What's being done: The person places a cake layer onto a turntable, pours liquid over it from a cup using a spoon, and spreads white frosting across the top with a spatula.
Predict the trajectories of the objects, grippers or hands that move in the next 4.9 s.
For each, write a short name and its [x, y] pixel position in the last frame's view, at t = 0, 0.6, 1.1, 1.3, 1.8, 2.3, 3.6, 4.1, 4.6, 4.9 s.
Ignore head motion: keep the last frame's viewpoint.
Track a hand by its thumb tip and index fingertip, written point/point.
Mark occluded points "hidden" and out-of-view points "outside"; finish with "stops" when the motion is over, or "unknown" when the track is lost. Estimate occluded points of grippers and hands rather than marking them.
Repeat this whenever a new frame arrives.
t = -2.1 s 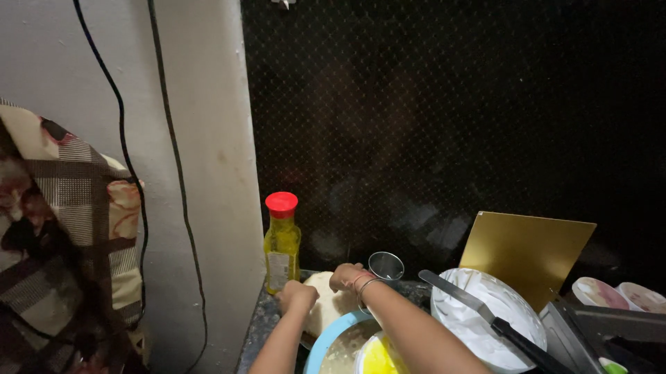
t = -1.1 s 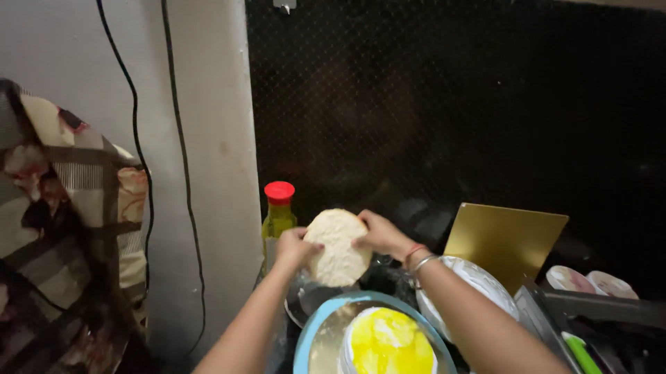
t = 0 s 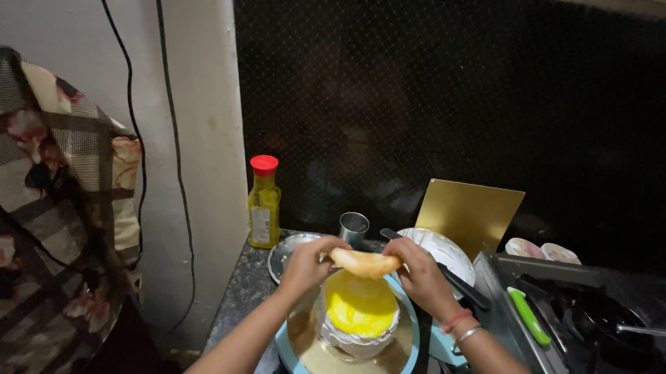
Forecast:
round sponge cake layer: [365, 263] [365, 292] [363, 301] [362, 301] [362, 297] [362, 295] stops
left hand: [334, 261]/[345, 245] [331, 296]/[345, 288] [308, 306]/[328, 283] [306, 294]/[316, 267] [328, 281]/[326, 253] [326, 273]/[328, 253] [295, 296]/[307, 282] [298, 296]/[308, 285] [309, 296]/[308, 287] [314, 292]/[309, 287]
right hand: [398, 270]/[390, 254] [399, 310]/[392, 295] [418, 313]/[407, 297] [423, 295]/[424, 281] [412, 272]/[403, 258] [403, 268]/[397, 254] [401, 334]/[404, 324] [404, 343]/[404, 337] stops

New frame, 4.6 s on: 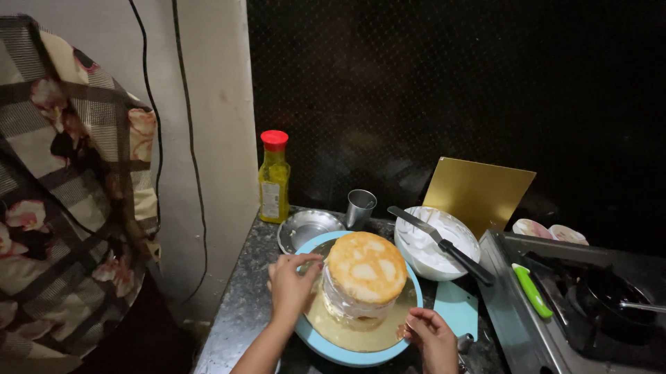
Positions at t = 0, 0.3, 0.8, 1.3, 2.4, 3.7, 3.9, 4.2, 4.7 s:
left hand: [319, 268]/[317, 260] [323, 265]/[319, 260] [322, 263]/[319, 258] [308, 242]/[309, 236] [300, 204]/[299, 201] [338, 241]/[345, 233] [332, 242]/[341, 235] [309, 250]/[315, 238] [302, 242]/[317, 235]
right hand: [412, 318]/[412, 312] [412, 317]/[412, 311] [413, 317]/[413, 311] [411, 320]/[412, 314] [377, 207]/[368, 184] [397, 242]/[388, 237] [407, 242]/[399, 236] [431, 261]/[416, 254] [428, 256]/[408, 250]

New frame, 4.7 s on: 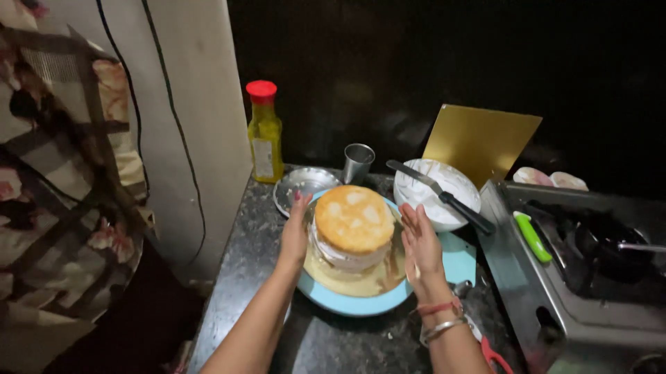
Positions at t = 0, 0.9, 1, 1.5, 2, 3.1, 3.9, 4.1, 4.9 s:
round sponge cake layer: [354, 218] [356, 223] [355, 225] [355, 223] [357, 230] [357, 230] [356, 231] [358, 233] [361, 236]
left hand: [295, 202]/[311, 196] [341, 212]/[322, 201] [343, 221]/[321, 205] [330, 211]/[321, 198] [340, 229]/[321, 212] [336, 227]/[313, 209] [329, 222]/[312, 210] [327, 222]/[311, 211] [323, 222]/[311, 213]
right hand: [425, 212]/[404, 207] [414, 209]/[398, 199] [415, 210]/[398, 199] [420, 209]/[402, 198] [407, 242]/[411, 225] [398, 255]/[406, 239] [408, 237]/[417, 227] [431, 252]/[435, 242] [399, 245]/[401, 236]

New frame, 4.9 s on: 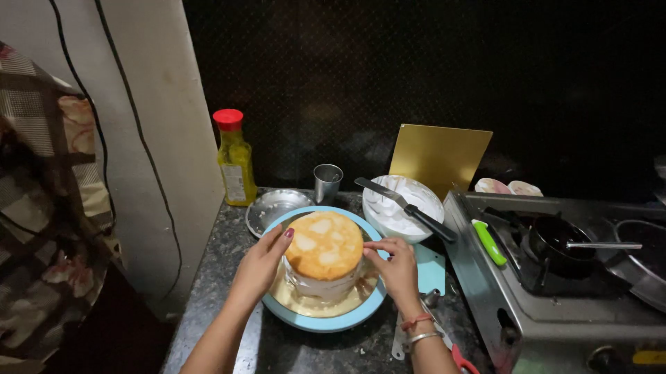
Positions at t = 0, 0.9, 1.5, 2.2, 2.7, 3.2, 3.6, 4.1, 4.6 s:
left hand: [288, 234]/[278, 227] [282, 230]/[275, 224] [261, 226]/[260, 226] [257, 222]/[269, 219] [265, 239]/[248, 245] [247, 235]/[247, 235] [264, 233]/[249, 233] [291, 213]/[299, 200] [294, 212]/[305, 201]
right hand: [365, 252]/[367, 243] [410, 260]/[402, 266] [385, 327]/[388, 319] [400, 283]/[395, 295] [408, 270]/[393, 275] [398, 291]/[402, 276] [394, 259]/[387, 255] [388, 222]/[377, 208] [383, 218]/[372, 208]

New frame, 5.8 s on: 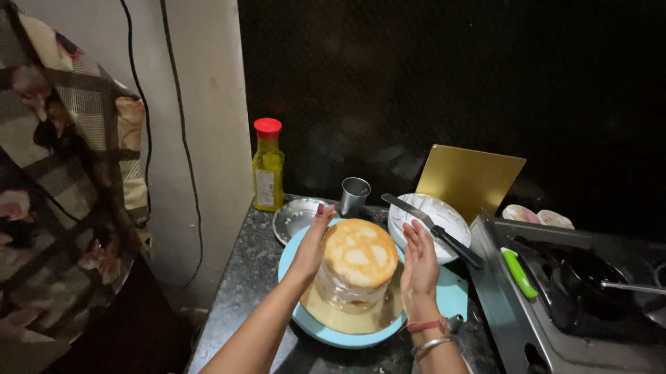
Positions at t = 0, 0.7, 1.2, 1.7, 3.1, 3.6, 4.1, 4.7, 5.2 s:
steel cup: [354, 195] [354, 195] [346, 192] [349, 162] [327, 309] [324, 331] [321, 333] [317, 330] [305, 324]
steel spoon: hidden hidden hidden hidden [339, 316] [355, 329] [362, 331] [369, 322] [400, 282]
left hand: [317, 210]/[332, 207] [355, 200]/[342, 182] [358, 208]/[341, 183] [361, 175]/[340, 149] [343, 335]/[322, 278] [333, 357]/[317, 294] [328, 363]/[312, 295] [329, 357]/[307, 297] [319, 346]/[292, 294]
right hand: [424, 232]/[412, 221] [394, 235]/[388, 226] [414, 291]/[419, 280] [399, 269]/[402, 256] [335, 318]/[342, 309] [366, 321]/[363, 323] [384, 323]/[376, 324] [406, 308]/[395, 312] [433, 277]/[423, 279]

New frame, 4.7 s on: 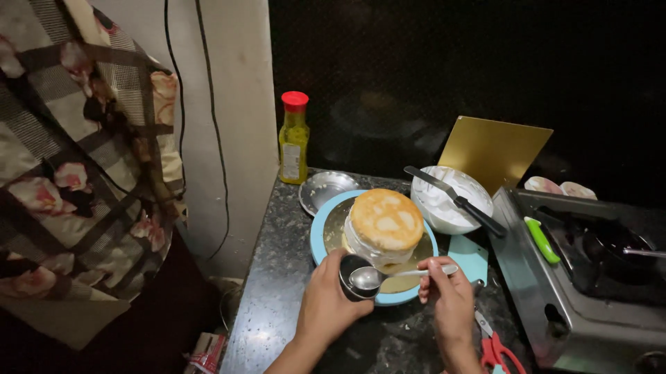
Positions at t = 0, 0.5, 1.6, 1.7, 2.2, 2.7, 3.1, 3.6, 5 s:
steel cup: [358, 277] [346, 273] [338, 273] [339, 273] [346, 263] [347, 261] [346, 261] [347, 264] [347, 290]
steel spoon: [401, 274] [427, 241] [401, 202] [411, 204] [372, 257] [380, 250] [373, 254] [417, 215] [415, 198]
left hand: [369, 301]/[346, 251] [359, 292]/[332, 248] [356, 292]/[326, 248] [356, 291]/[326, 248] [359, 285]/[334, 236] [357, 283]/[331, 231] [359, 284]/[332, 232] [358, 286]/[331, 235] [357, 313]/[342, 264]
right hand: [436, 262]/[425, 266] [460, 236]/[450, 238] [422, 200]/[417, 201] [431, 202]/[428, 201] [392, 241]/[384, 248] [408, 235]/[399, 240] [397, 239]/[388, 245] [447, 207]/[437, 210] [434, 194]/[431, 196]

